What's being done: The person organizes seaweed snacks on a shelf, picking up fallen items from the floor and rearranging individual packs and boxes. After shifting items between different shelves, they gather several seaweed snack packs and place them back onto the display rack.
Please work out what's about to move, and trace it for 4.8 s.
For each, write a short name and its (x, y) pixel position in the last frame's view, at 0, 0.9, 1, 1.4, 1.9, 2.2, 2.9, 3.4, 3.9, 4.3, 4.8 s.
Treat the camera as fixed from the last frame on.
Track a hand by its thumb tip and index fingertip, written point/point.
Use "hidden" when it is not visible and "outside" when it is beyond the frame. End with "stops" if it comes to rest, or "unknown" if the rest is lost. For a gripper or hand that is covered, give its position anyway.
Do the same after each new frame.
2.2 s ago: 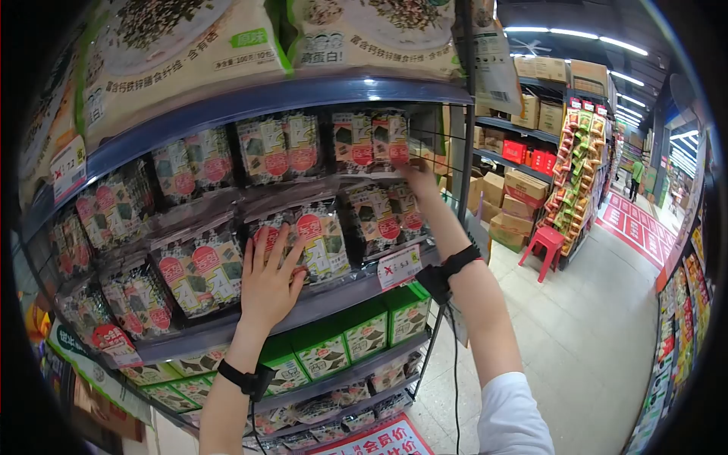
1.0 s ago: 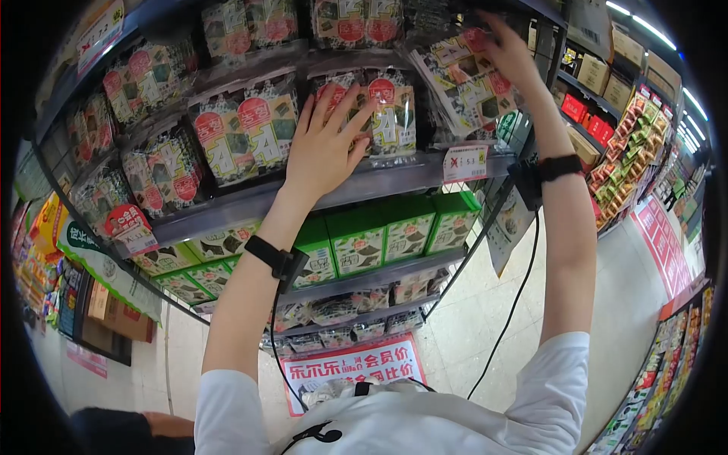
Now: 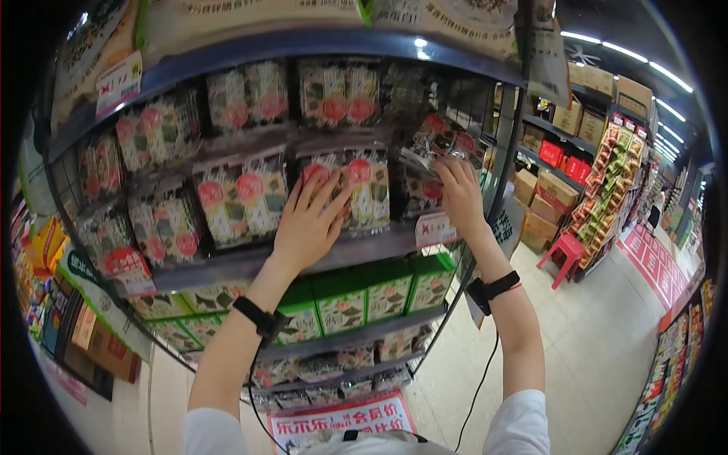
clear seaweed snack multipack: (444, 144) (412, 91) (406, 93) (419, 95) stops
clear seaweed snack multipack: (339, 93) (339, 93) (339, 93) (339, 93) (346, 96) (352, 102) (359, 123) (376, 101) (318, 147) (350, 101) (338, 96)
left hand: (338, 216)/(350, 185) (338, 217)/(347, 185) (339, 216)/(348, 184) (309, 212)/(302, 163) (320, 218)/(312, 174) (353, 235)/(360, 196) (327, 215)/(321, 175) (333, 220)/(272, 169) (316, 207)/(315, 188) (304, 257)/(298, 225) (224, 257)/(224, 228)
right hand: (446, 187)/(438, 158) (426, 124)/(419, 113) (422, 114)/(416, 100) (377, 95)/(388, 74) (365, 105)/(373, 93) (372, 120)/(393, 86) (388, 134)/(393, 120) (382, 126)/(372, 112) (360, 170)/(393, 118) (374, 90)/(399, 76) (360, 107)/(371, 77)

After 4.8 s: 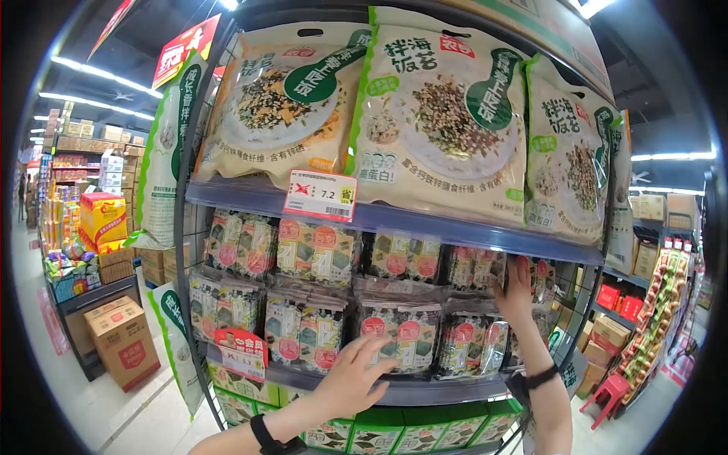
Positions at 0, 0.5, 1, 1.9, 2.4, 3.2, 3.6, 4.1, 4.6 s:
large cream and green seaweed topping bag: (444, 116) (444, 116) (450, 113) (553, 176) (560, 350) (598, 261) (484, 148) (451, 137) (446, 120)
left hand: (385, 383)/(396, 363) (239, 234)/(235, 192) (214, 238)/(212, 206) (325, 198)/(312, 157) (519, 368)/(516, 352) (497, 336)/(489, 297) (428, 304)/(448, 247) (390, 209)/(411, 176) (384, 192)/(391, 164)
right hand: (495, 283)/(507, 260) (341, 155)/(367, 121) (468, 125)/(507, 119) (594, 262)/(607, 240) (581, 400)/(593, 379) (637, 302)/(624, 295) (551, 156)/(543, 155) (502, 130)/(522, 99) (467, 141)/(465, 111)

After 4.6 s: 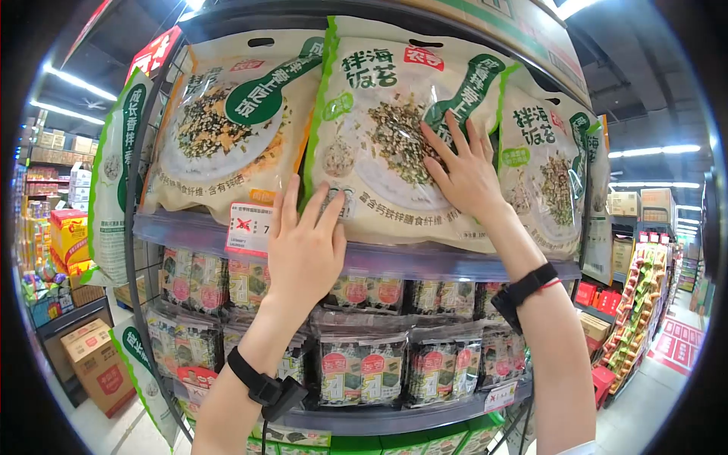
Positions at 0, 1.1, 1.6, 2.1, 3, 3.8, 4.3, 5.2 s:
clear seaweed snack multipack: (366, 293) (366, 293) (366, 293) (360, 286) (354, 329) (368, 328) (378, 308) (379, 283)
large cream and green seaweed topping bag: (404, 136) (400, 166) stops
left hand: (332, 226)/(338, 193) (343, 409)/(365, 384) (342, 400)/(360, 381) (340, 403)/(358, 382) (337, 398)/(348, 378) (319, 345)/(302, 318) (348, 372)/(347, 343) (345, 378)/(365, 359)
right hand: (428, 160)/(426, 126) (390, 302)/(384, 283) (403, 303)/(413, 281) (379, 291)/(392, 275) (399, 341)/(397, 324) (394, 333)/(432, 299) (396, 310)/(405, 289) (393, 291)/(401, 293)

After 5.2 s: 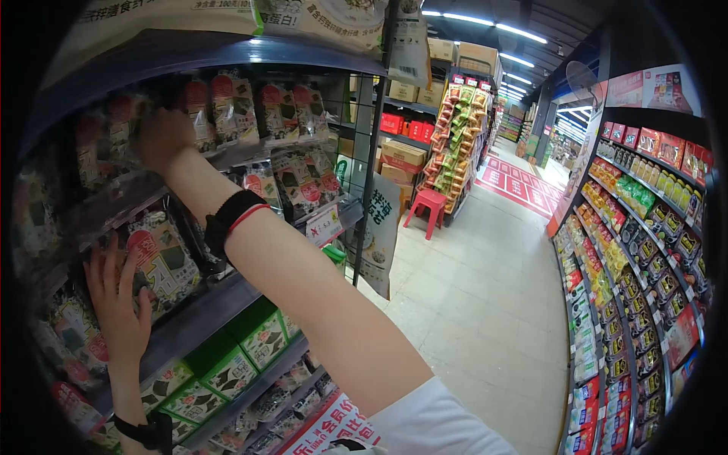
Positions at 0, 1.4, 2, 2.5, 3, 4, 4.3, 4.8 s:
green seaweed snack box: hidden hidden hidden (232, 253) (286, 306) (340, 281) (320, 259) (298, 239)
left hand: (130, 288)/(130, 249) (264, 333)/(241, 309) (247, 352)/(231, 337) (248, 357)/(233, 336) (248, 352)/(229, 332) (265, 351)/(244, 328) stops
right hand: (138, 142)/(152, 141) (258, 301)/(249, 284) (220, 243)/(217, 221) (244, 224)/(243, 217) (326, 302)/(316, 291) (373, 293)/(379, 275) (352, 264)/(341, 245) (323, 236)/(313, 215)

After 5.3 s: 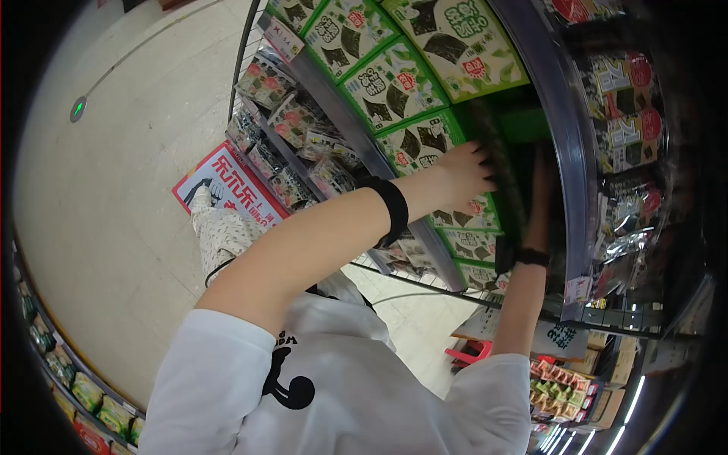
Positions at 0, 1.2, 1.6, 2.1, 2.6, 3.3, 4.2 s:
green seaweed snack box: (526, 125) (528, 168) (523, 205) (512, 188) (504, 175) (528, 207) hidden
left hand: (470, 210)/(492, 186) (460, 202)/(491, 190) (464, 203)/(497, 187) (464, 253)/(487, 248) (482, 214)/(511, 221) (470, 199)/(506, 190) (463, 172)/(491, 153)
right hand: (539, 147)/(553, 141) (546, 205)/(561, 204) (556, 237)/(554, 229) (538, 218)/(546, 212) (530, 206)/(537, 201) (549, 196)/(564, 190) (523, 127)/(522, 119)

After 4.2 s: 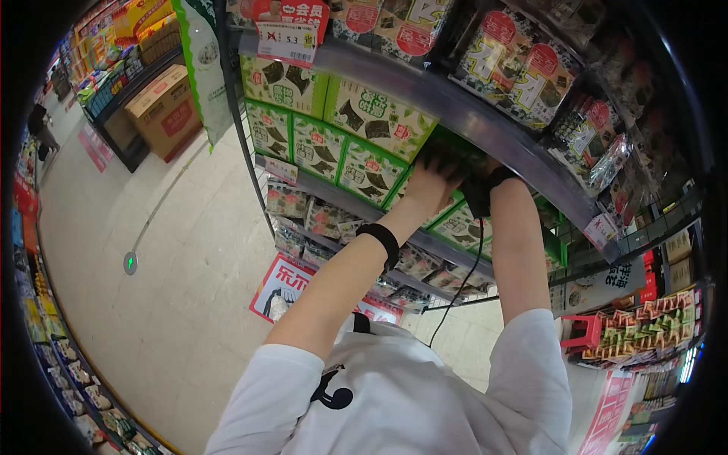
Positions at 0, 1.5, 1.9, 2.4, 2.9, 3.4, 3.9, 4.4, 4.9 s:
green seaweed snack box: hidden (529, 192) (530, 194) (531, 193) (533, 196) (538, 221) (536, 216) (537, 222) (542, 221)
green seaweed snack box: hidden (463, 151) (463, 151) hidden hidden hidden hidden hidden (471, 169)
left hand: (450, 200)/(461, 174) (453, 208)/(455, 198) (452, 195)/(459, 187) (462, 184)/(478, 157) (471, 180)/(478, 150) (487, 167)/(476, 132) (492, 177)/(478, 138) (474, 202)/(493, 172) (467, 164)/(487, 148)
right hand: (480, 131)/(479, 122) (472, 177)/(483, 172) (535, 182)/(547, 174) (563, 189)/(557, 182) (567, 208)/(564, 203) (558, 243)/(553, 242) (555, 234)/(549, 226) (558, 244)/(554, 234) (562, 234)/(555, 229)

